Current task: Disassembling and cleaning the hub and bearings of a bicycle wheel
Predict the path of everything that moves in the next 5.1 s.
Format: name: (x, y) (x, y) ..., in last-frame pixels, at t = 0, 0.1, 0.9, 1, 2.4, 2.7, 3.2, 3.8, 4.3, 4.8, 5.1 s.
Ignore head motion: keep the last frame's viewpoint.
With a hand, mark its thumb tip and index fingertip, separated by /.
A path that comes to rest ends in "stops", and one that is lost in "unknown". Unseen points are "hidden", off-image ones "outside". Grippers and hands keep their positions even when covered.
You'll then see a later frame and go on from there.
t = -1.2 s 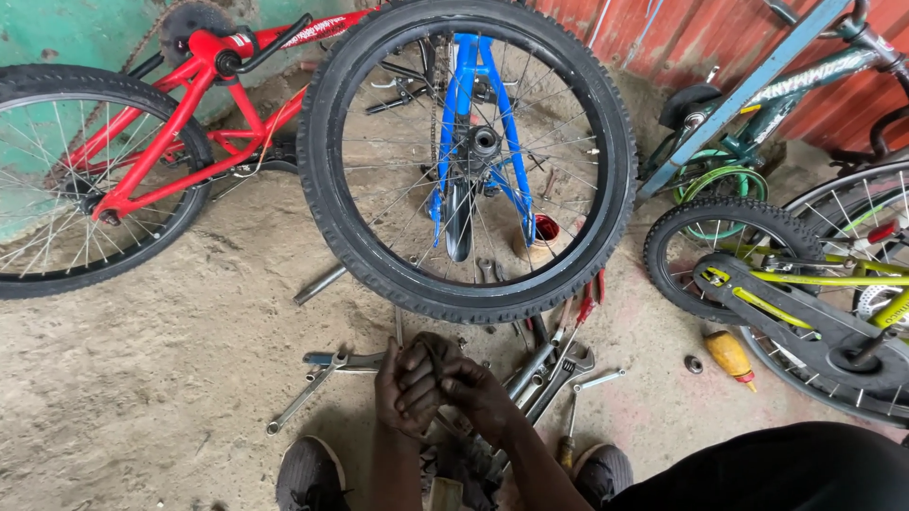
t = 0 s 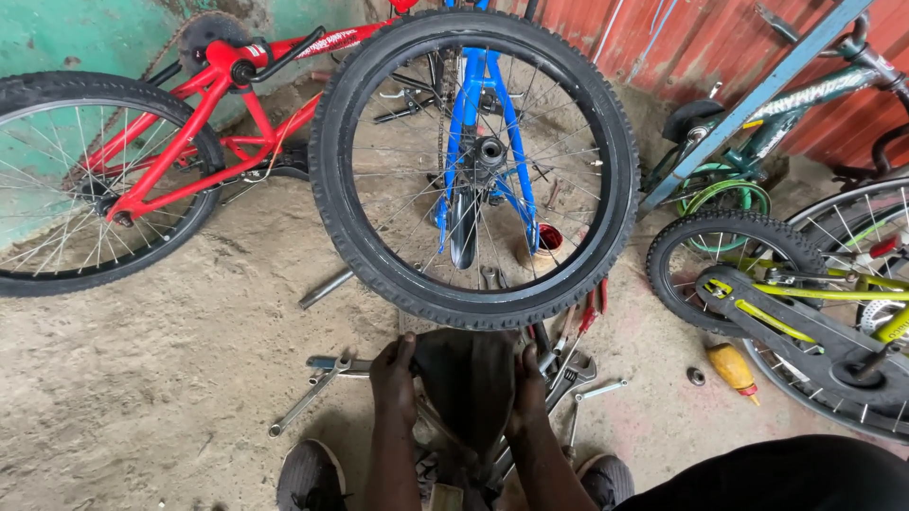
black bicycle wheel with knobby tire: (473, 168) (473, 168) (473, 168) (473, 168) (473, 168) (473, 168) (471, 183) (463, 158) (492, 161) (475, 163) (418, 147)
dark gray cleaning rag: (466, 386) (458, 386) (563, 364) (560, 373) (607, 279) (577, 225) (571, 210) (708, 231) (684, 271) (551, 236) (543, 211)
left hand: (406, 337)/(412, 341) (396, 331)/(405, 336) (396, 381)/(399, 372) (410, 390)/(416, 375) (418, 337)/(446, 331) (416, 293)/(395, 279) (462, 198)/(459, 142) (475, 193)/(474, 147) (491, 156)/(473, 117) (436, 164)/(410, 136) (424, 159)/(413, 147)
right hand: (529, 348)/(506, 350) (538, 348)/(517, 350) (597, 346)/(561, 355) (583, 352)/(564, 360) (584, 253)/(578, 267) (508, 214)/(519, 205) (510, 178)/(520, 179) (819, 154)/(803, 152) (784, 200)/(767, 200) (594, 170)/(582, 165) (568, 111)/(557, 113)

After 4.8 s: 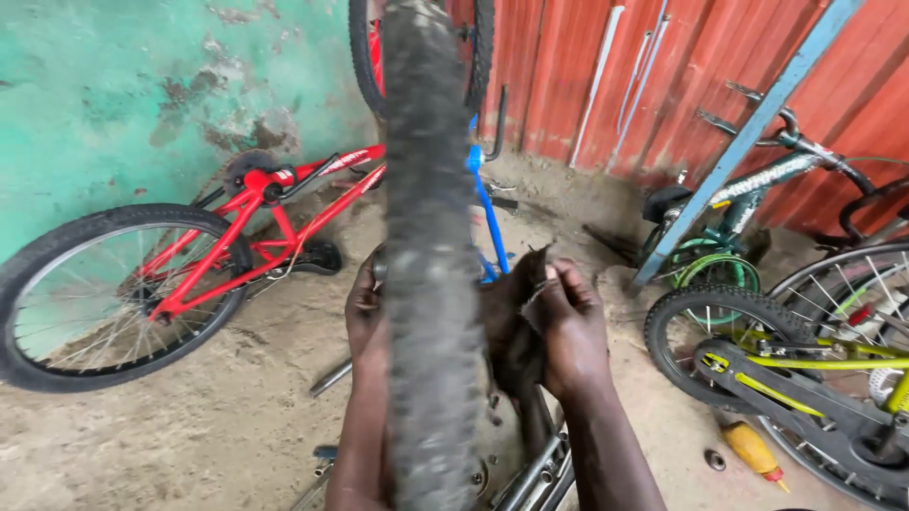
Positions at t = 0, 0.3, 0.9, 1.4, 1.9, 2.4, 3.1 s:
black bicycle wheel with knobby tire: (430, 270) (379, 261) (361, 270) (361, 278) (363, 284) (374, 312) (373, 323)
dark gray cleaning rag: (517, 324) (501, 303) (488, 295) (488, 311) (480, 366) (495, 331) (487, 338)
left hand: (410, 265)/(390, 241) (398, 262)/(389, 252) (409, 263)/(416, 272) (423, 285)/(436, 286) (426, 294)/(422, 265) (411, 304)/(419, 299) (406, 310)/(412, 307)
right hand: (549, 265)/(538, 260) (515, 221)/(506, 222) (482, 295)/(479, 265) (479, 301)/(470, 286) (489, 308)/(472, 289) (511, 304)/(470, 287) (499, 324)/(464, 300)

